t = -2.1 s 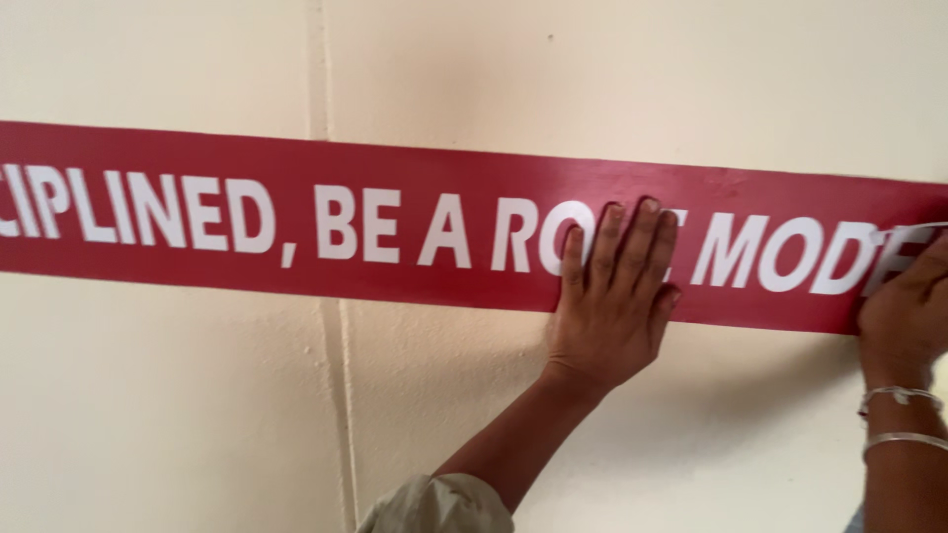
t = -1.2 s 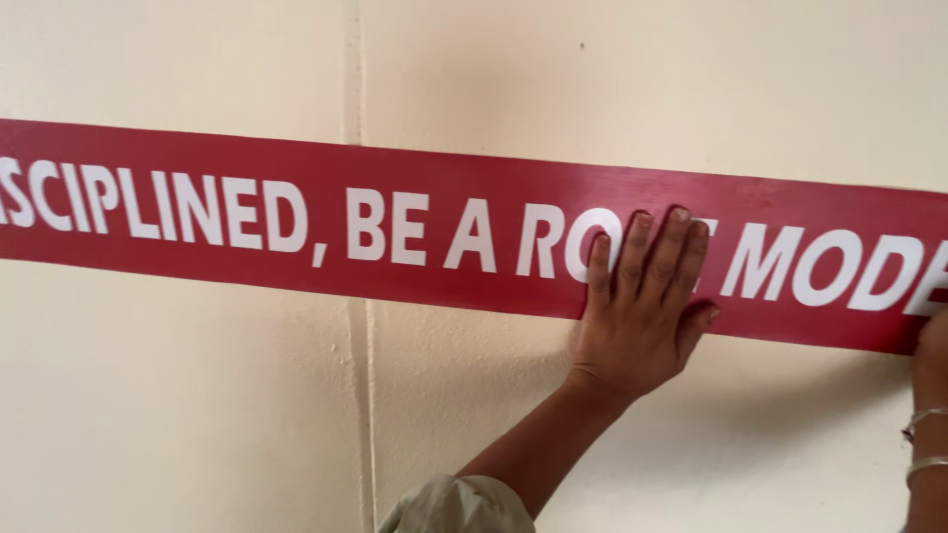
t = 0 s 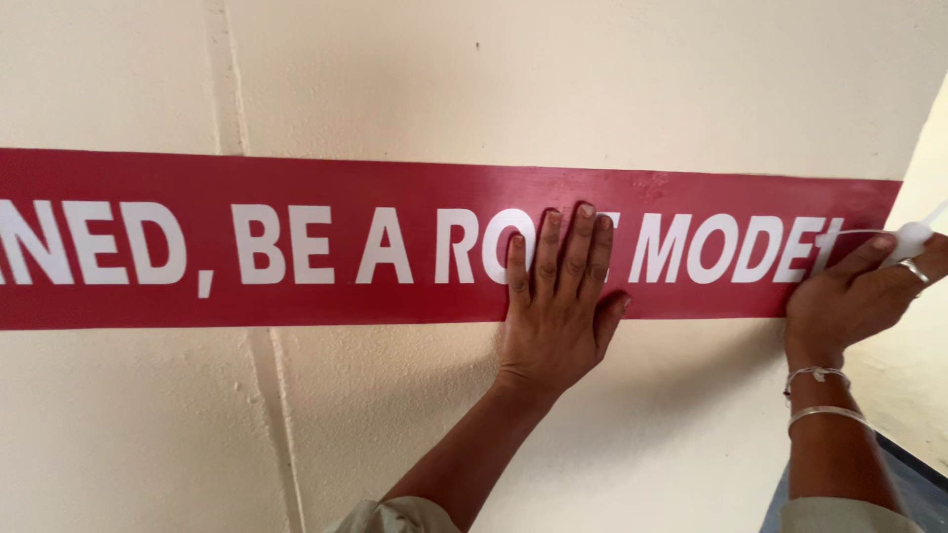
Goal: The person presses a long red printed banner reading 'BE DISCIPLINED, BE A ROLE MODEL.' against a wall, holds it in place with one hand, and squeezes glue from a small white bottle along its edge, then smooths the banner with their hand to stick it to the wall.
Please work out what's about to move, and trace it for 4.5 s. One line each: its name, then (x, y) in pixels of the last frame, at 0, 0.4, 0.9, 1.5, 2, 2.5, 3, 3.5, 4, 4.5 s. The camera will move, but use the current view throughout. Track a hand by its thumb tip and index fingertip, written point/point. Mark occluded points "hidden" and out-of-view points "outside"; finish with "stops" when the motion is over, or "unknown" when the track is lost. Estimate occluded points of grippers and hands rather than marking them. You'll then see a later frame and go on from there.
small white glue bottle: (907, 243) (905, 253) (906, 257) (905, 258) (923, 254) (942, 204) (928, 131) (856, 134) (845, 129) (943, 129)
right hand: (888, 256)/(901, 244) (884, 261)/(862, 264) (887, 265)/(883, 260) (886, 262)/(889, 258) (902, 248)/(925, 243) (902, 205)/(928, 194) (888, 155)/(913, 131) (837, 149)/(845, 147) (811, 141)/(833, 124) (910, 111)/(925, 117)

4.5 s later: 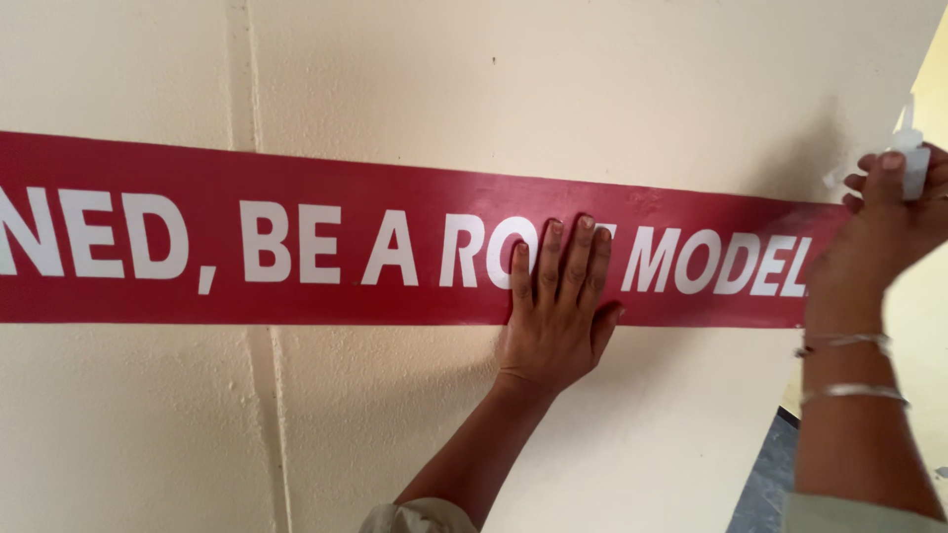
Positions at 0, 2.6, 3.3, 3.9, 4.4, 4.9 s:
left hand: (620, 304)/(601, 233) (605, 357)/(588, 266) (640, 336)/(622, 246) (646, 331)/(628, 246) (650, 330)/(632, 245) (654, 329)/(635, 245)

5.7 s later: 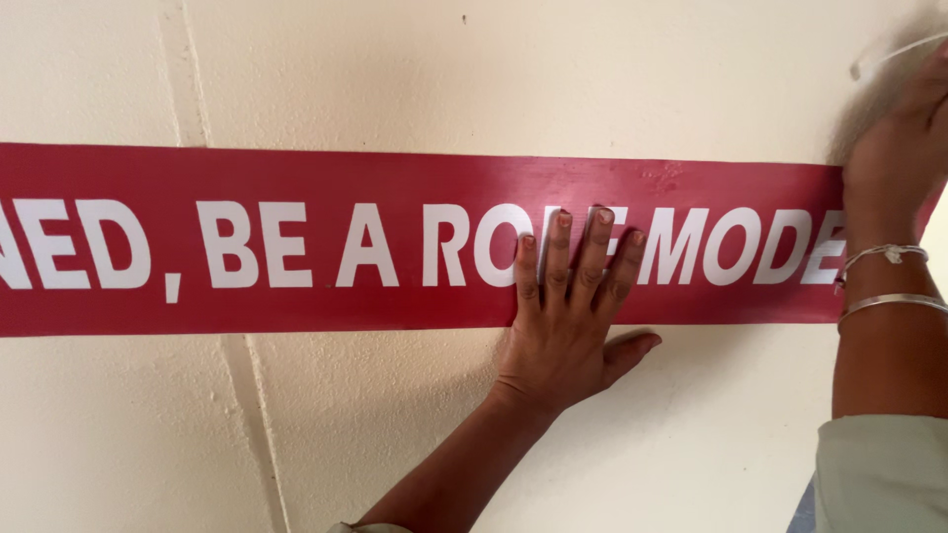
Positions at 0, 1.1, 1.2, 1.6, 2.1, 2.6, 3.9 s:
right hand: (931, 86)/(886, 93) (929, 95)/(883, 81) (928, 93)/(880, 80) (911, 77)/(858, 98) (909, 92)/(868, 77) (905, 90)/(861, 94) (908, 106)/(873, 113)

